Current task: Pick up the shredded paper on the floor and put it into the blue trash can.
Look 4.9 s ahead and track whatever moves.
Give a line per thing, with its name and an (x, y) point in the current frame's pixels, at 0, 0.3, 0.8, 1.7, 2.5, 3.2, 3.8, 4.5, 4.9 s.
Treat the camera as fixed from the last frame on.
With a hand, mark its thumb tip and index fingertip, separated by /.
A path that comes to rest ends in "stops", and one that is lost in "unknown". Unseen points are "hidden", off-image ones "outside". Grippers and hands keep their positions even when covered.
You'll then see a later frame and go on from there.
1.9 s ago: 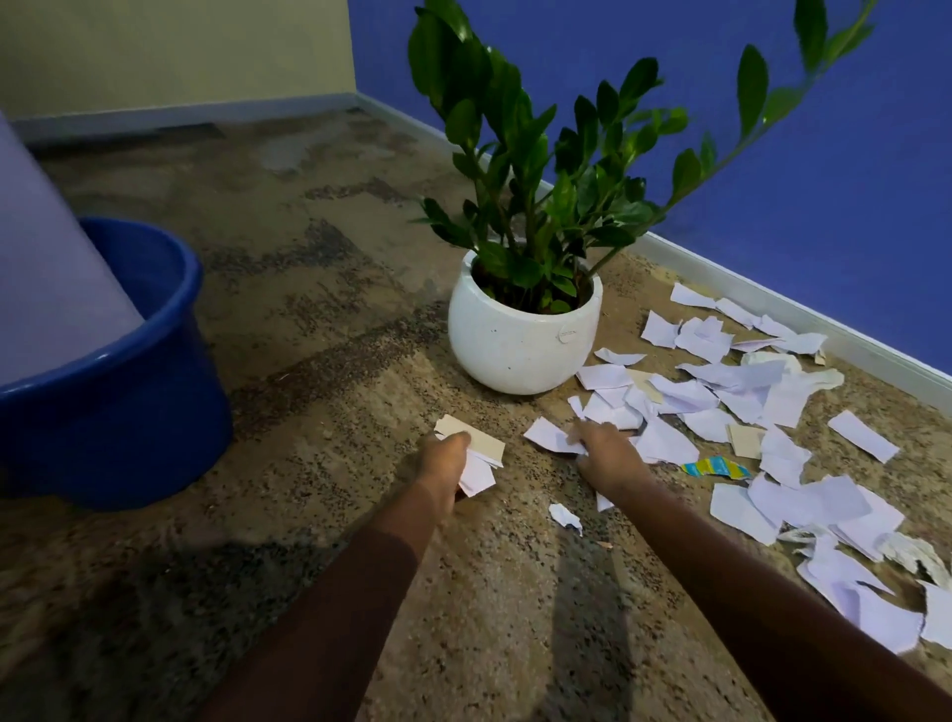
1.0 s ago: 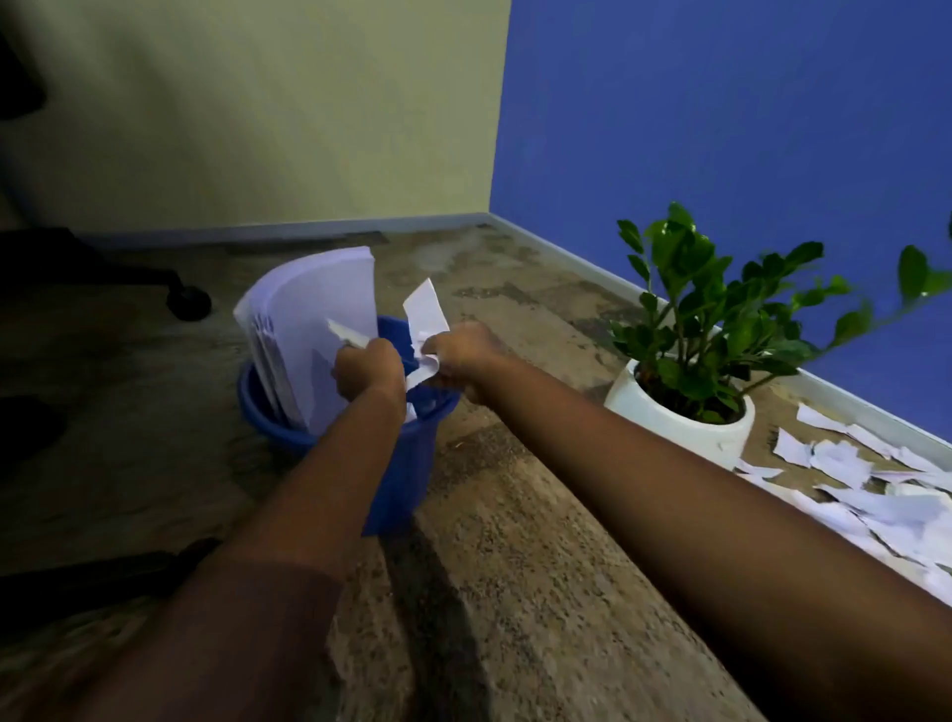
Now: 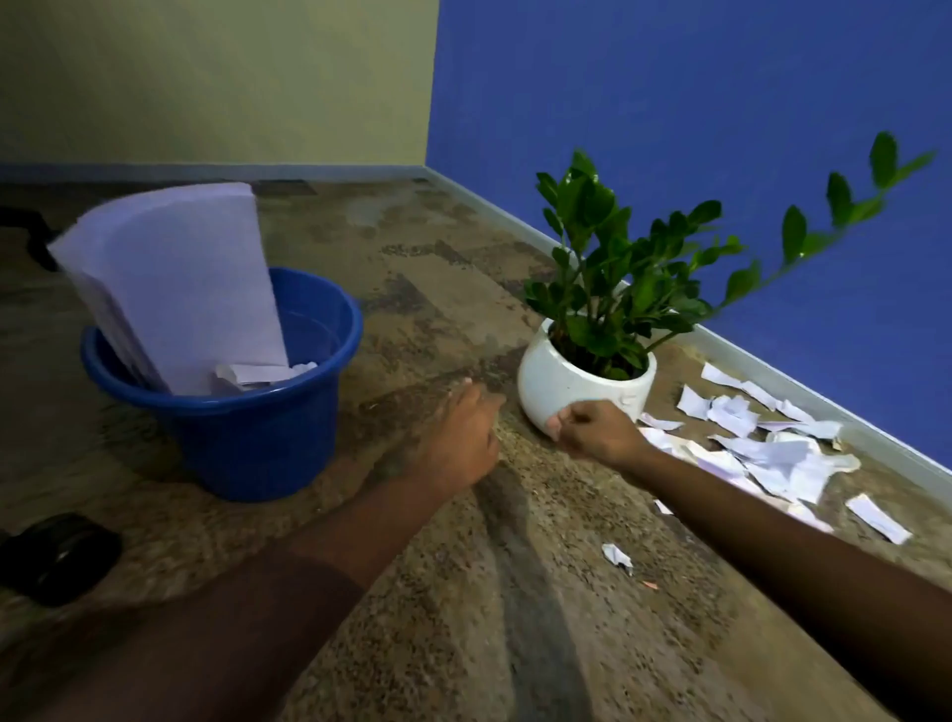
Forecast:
small crumpled white scrap: (617, 557) (617, 557) (637, 572) hidden hidden hidden hidden hidden hidden
torn white paper pieces: (704, 502) (704, 502) (704, 502) (686, 499) (662, 537) (656, 549) (580, 466) hidden hidden
blue and yellow wrapper: (760, 529) (760, 529) (760, 529) (760, 529) (760, 529) (745, 538) (643, 483) (285, 294) hidden
white paper scrap: (773, 570) (773, 570) (773, 570) (773, 570) (773, 570) (762, 561) (662, 482) hidden hidden
left hand: (490, 426)/(501, 385) (557, 511)/(569, 474) (631, 561)/(639, 554) (598, 512)/(607, 508) (662, 515)/(689, 524) (647, 548)/(647, 529) (566, 464)/(571, 444) unknown
right hand: (560, 424)/(558, 435) (641, 546)/(628, 546) (653, 568)/(650, 567) (661, 501)/(692, 477) (644, 522)/(648, 486) (740, 583)/(730, 529) (629, 500)/(629, 487) (291, 315)/(284, 303) (326, 301)/(317, 277)

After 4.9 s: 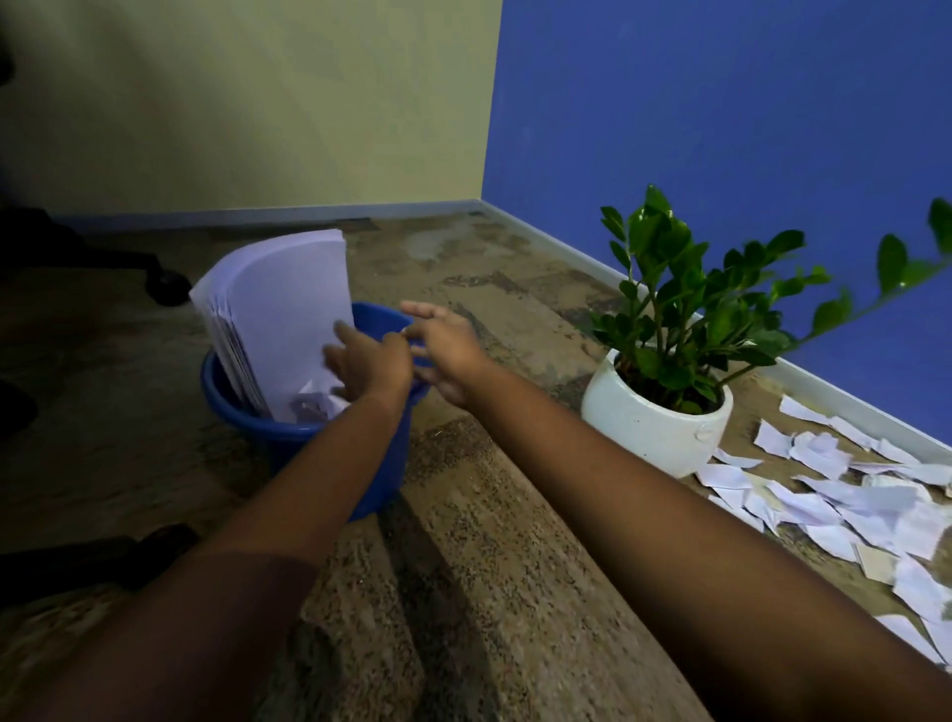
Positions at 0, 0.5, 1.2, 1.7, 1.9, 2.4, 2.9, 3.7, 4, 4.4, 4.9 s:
handful of white paper scraps: hidden hidden outside (948, 642) (922, 612) (874, 617) (912, 667) (860, 588) (697, 475) (467, 315) hidden
crumpled cream paper scraps: outside outside outside outside outside outside outside (860, 590) hidden hidden hidden
left hand: (382, 335)/(338, 323) (636, 474)/(630, 432) (837, 656)/(809, 593) (934, 629)/(887, 613) (925, 608)/(867, 609) (830, 624)/(808, 593) (854, 664)/(874, 627) (830, 539)/(839, 562) (744, 420)/(699, 435) (454, 315)/(437, 317) (333, 317)/(277, 368)
right hand: (407, 336)/(397, 313) (635, 466)/(620, 473) (929, 689)/outside (889, 635)/(871, 639) (853, 634)/(891, 567) outside outside (833, 563)/(818, 565) (756, 398)/(694, 419) (509, 270)/(469, 301) (434, 298)/(399, 326)

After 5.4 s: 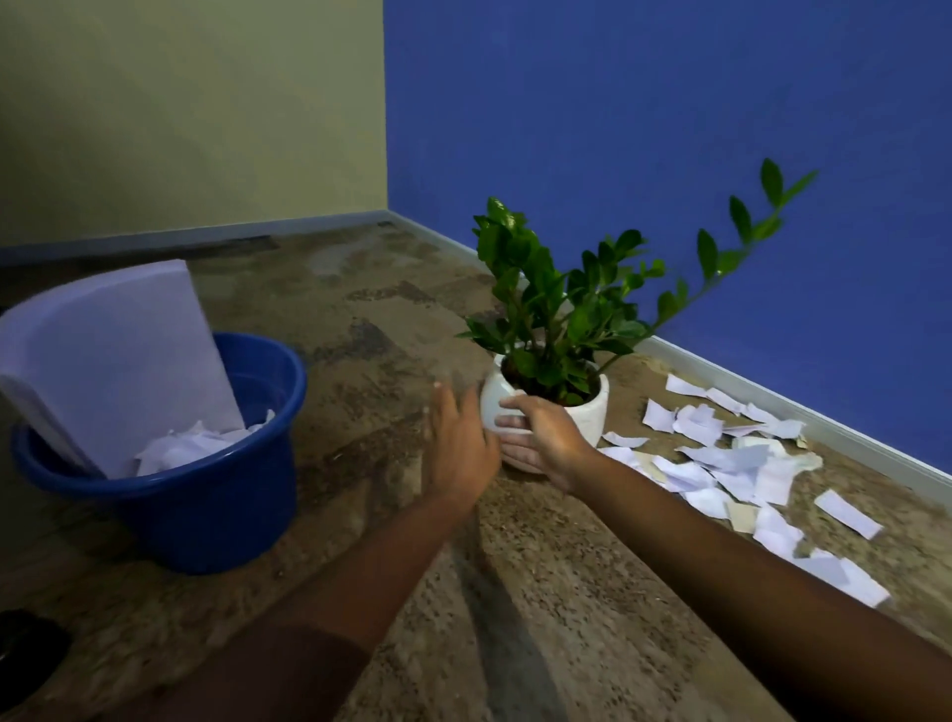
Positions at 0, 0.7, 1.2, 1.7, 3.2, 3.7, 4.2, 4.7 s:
stack of white paper pieces: hidden (808, 660) (767, 622) (728, 594) (677, 540) (663, 540) (662, 541) (654, 534)
bundle of white paper pieces: (844, 570) (844, 570) (844, 570) (844, 570) (803, 564) (771, 546) (729, 592) (754, 554)
left hand: (485, 420)/(471, 369) (659, 592)/(646, 539) (753, 601)/(727, 580) (684, 577)/(706, 551) (656, 559)/(615, 513) (647, 563)/(620, 528) (642, 561)/(618, 528) (636, 554)/(614, 524)
right hand: (507, 398)/(488, 406) (788, 686)/(810, 616) (758, 625)/(747, 607) (740, 609)/(762, 569) (783, 569)/(811, 582) (759, 553)/(771, 548) (704, 601)/(716, 557) (740, 558)/(760, 527)

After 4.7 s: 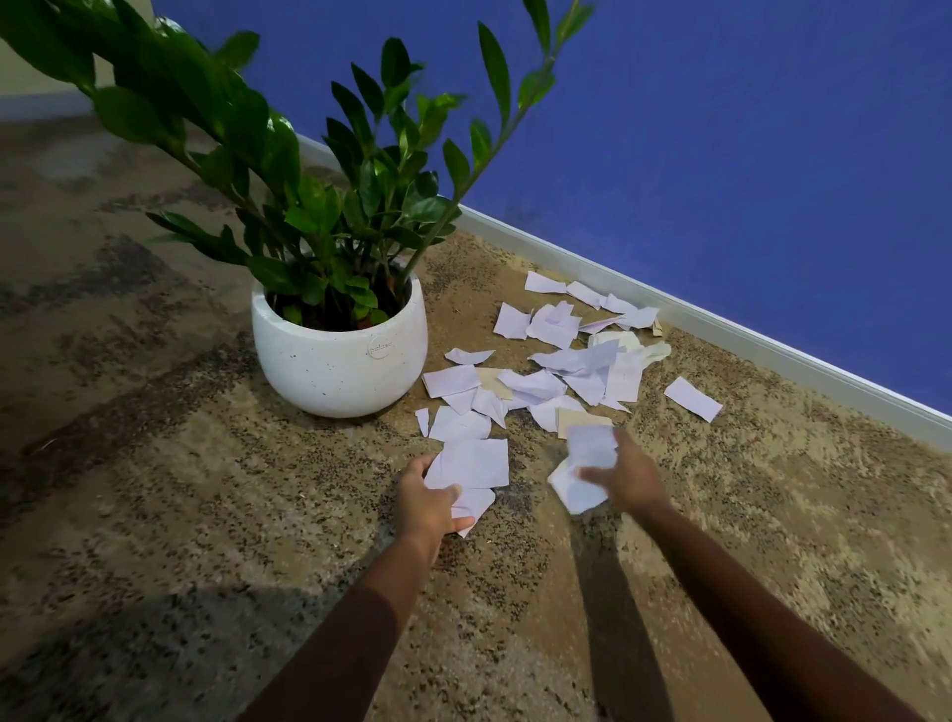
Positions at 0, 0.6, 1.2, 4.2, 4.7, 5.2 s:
stack of white paper pieces: (467, 475) (453, 467) (184, 346) hidden hidden hidden
bundle of white paper pieces: (583, 470) (590, 470) (140, 322) hidden hidden hidden
left hand: (461, 494)/(441, 460) (436, 488)/(420, 453) (125, 312)/(151, 321) (419, 445)/(416, 410) (457, 447)/(444, 402) (441, 441)/(425, 401)
right hand: (577, 471)/(601, 431) (594, 469)/(606, 454) (191, 330)/(229, 316) (432, 393)/(436, 402) (455, 428)/(490, 368) (508, 422)/(500, 415)

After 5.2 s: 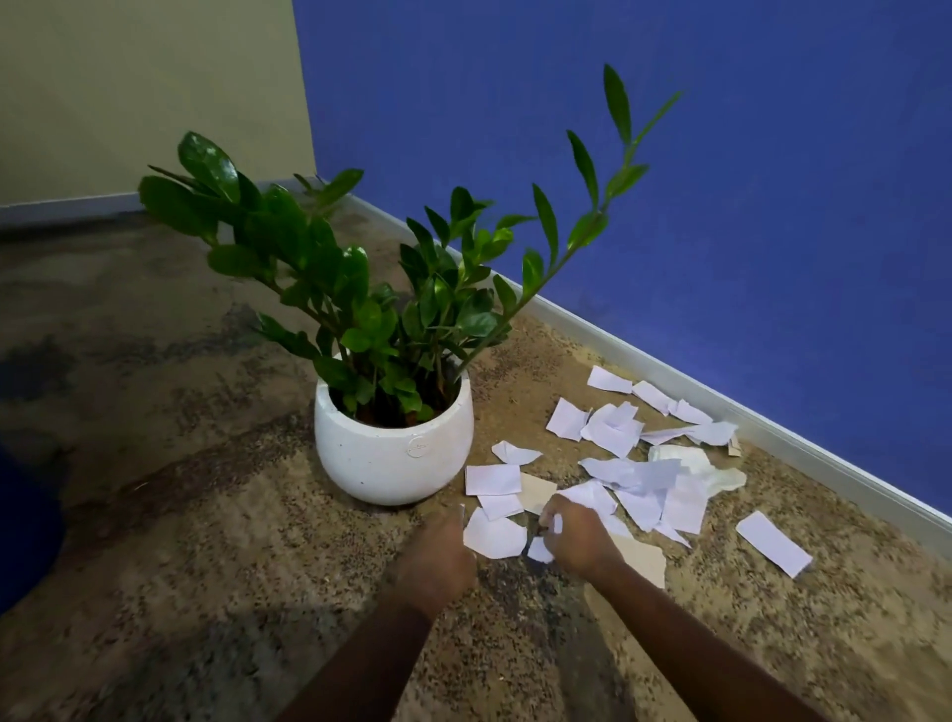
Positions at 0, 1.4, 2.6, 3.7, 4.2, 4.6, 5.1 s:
bunch of white paper strips: (494, 514) (496, 540) (495, 564) outside hidden hidden hidden
cream and white paper pieces: (632, 555) (632, 555) (580, 566) outside outside outside hidden
beige paper piece: (535, 493) (524, 514) (492, 527) stops
left hand: (470, 549)/(462, 499) (475, 523)/(489, 498) (480, 589)/(478, 558) outside outside (222, 465)/(238, 410) (443, 555)/(436, 529)
right hand: (546, 535)/(539, 526) (539, 555)/(524, 531) (553, 568)/(586, 547) outside outside (233, 435)/(236, 465) (469, 580)/(479, 588)

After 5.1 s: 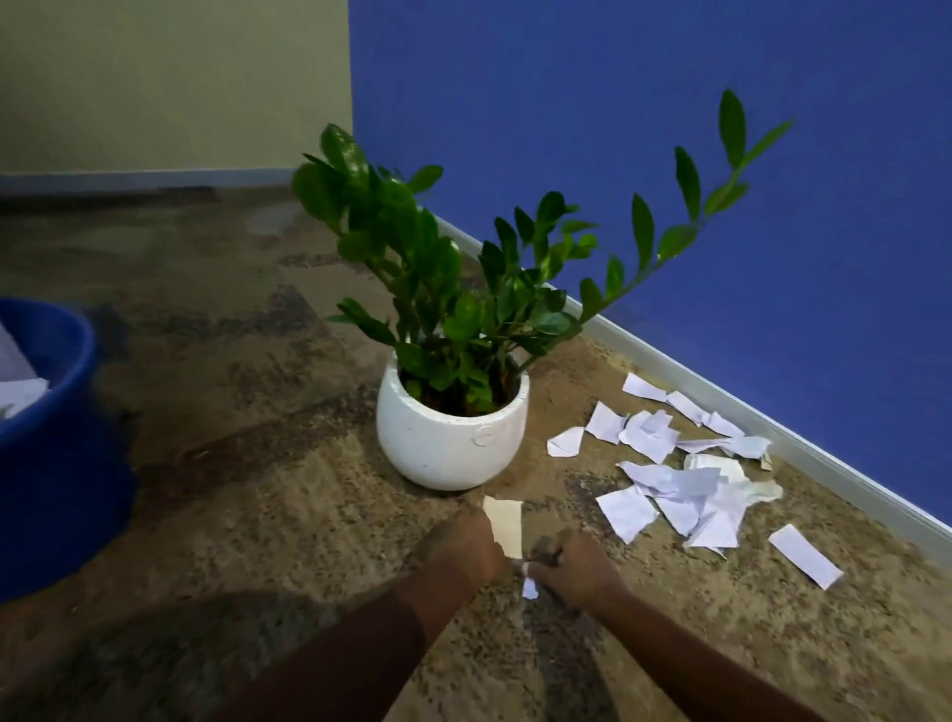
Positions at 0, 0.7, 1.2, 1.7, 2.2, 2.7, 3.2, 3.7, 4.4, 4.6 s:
beige paper piece: (504, 525) (530, 503) (531, 531) (548, 569) (515, 519) (502, 521) hidden hidden hidden hidden
bunch of torn white papers: (643, 503) (637, 502) (618, 511) (601, 542) (560, 518) (556, 540) (502, 532) (471, 533) (283, 405) (136, 298)
small white paper sliver: (530, 587) (530, 587) (530, 587) (530, 587) (530, 587) (530, 587) (530, 587) (520, 599) (320, 421) (190, 346)
tapered white paper scrap: hidden hidden hidden (708, 587) (708, 587) (708, 587) (647, 574) (542, 541) (316, 469) (154, 399)
left hand: (496, 540)/(485, 516) (538, 512)/(530, 487) (553, 564)/(534, 539) (549, 576)/(536, 558) (548, 507)/(585, 522) (545, 570)/(532, 551) (481, 552)/(472, 539) (454, 550)/(443, 543) (278, 419)/(276, 410) (148, 331)/(132, 309)
right hand: (520, 566)/(527, 574) (615, 488)/(624, 476) (594, 529)/(615, 484) (617, 541)/(610, 537) (541, 538)/(547, 521) (587, 556)/(573, 519) (642, 577)/(645, 554) (520, 598)/(522, 596) (316, 435)/(319, 439) (185, 358)/(183, 366)

